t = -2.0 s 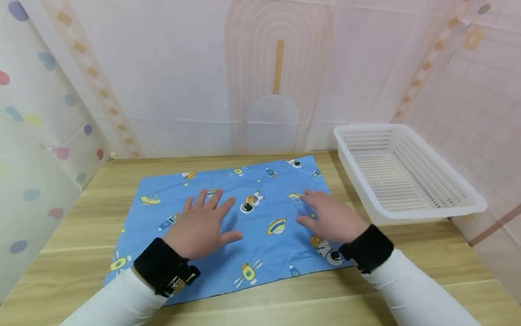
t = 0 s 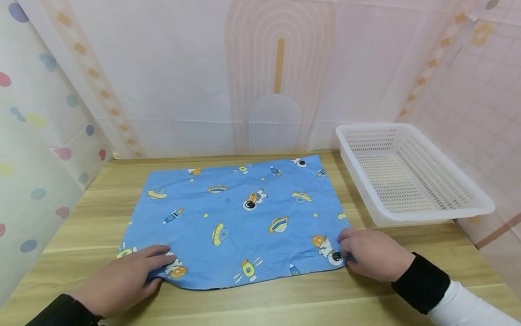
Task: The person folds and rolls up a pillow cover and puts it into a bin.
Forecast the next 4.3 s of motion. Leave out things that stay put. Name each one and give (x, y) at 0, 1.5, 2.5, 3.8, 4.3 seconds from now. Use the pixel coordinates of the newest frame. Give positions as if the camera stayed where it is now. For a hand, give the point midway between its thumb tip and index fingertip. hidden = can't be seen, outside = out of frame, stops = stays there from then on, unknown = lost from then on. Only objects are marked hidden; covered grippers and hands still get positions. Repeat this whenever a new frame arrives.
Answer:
left hand: (161, 269) (157, 266) (155, 265) (137, 265) (122, 265)
right hand: (336, 260) (331, 250) (332, 250) (335, 247) (342, 250)

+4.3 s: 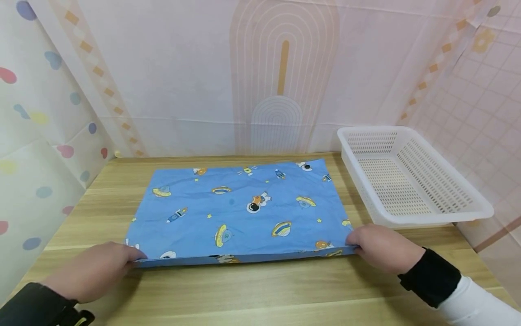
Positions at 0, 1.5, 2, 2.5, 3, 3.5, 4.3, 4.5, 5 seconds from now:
blue space-print pillow cover: (243, 215) (245, 220) (242, 231) (242, 227) (241, 223) (239, 225) (232, 230) (232, 228) (232, 224)
left hand: (127, 263) (111, 260) (94, 273) (110, 243) (114, 225) (104, 239) (88, 233) (96, 221) (104, 208)
right hand: (342, 251) (353, 248) (358, 260) (350, 231) (342, 210) (346, 222) (345, 219) (338, 206) (331, 192)

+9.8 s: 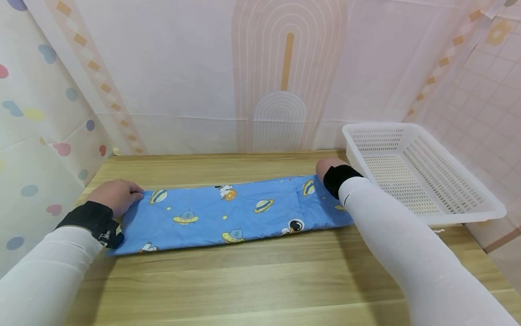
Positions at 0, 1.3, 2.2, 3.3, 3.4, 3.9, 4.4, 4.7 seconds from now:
right hand: (312, 174) (305, 171) (304, 178) (302, 177) (303, 176) (303, 172) stops

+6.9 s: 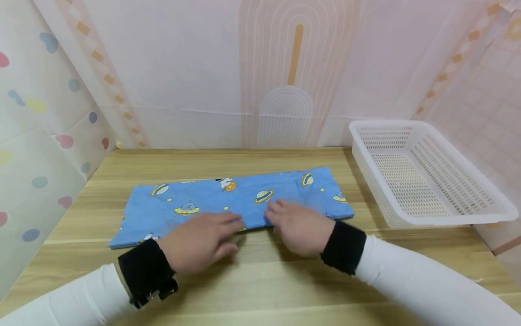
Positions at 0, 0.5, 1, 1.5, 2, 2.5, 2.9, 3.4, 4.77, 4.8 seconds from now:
blue space-print pillow cover: (238, 205) (238, 205) (238, 205) (238, 205) (238, 205) (238, 205) (238, 205) (238, 205) (253, 214) (253, 215)
left hand: (229, 232) (234, 248) (231, 248) (214, 248) (189, 251) (158, 251) (149, 248) (163, 222) (199, 251) (199, 252)
right hand: (259, 218) (251, 241) (257, 239) (281, 235) (303, 231) (319, 227) (318, 225) (277, 223) (295, 206) (295, 206)

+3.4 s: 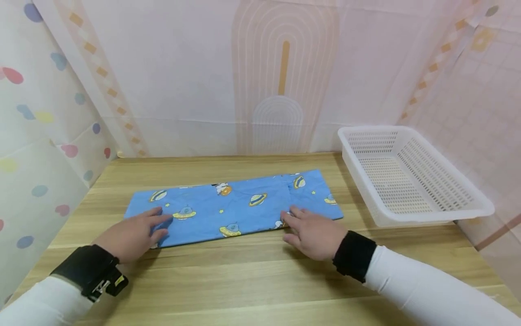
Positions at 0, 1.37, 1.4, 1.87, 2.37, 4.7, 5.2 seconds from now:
blue space-print pillow cover: (233, 209) (249, 216) (249, 217) (254, 223) (256, 223) (251, 210) (250, 210)
left hand: (161, 226) (196, 254) (197, 254) (206, 263) (197, 244) (164, 222) (163, 217)
right hand: (272, 224) (289, 208) (289, 208) (294, 208) (295, 208) (153, 287) (164, 284)

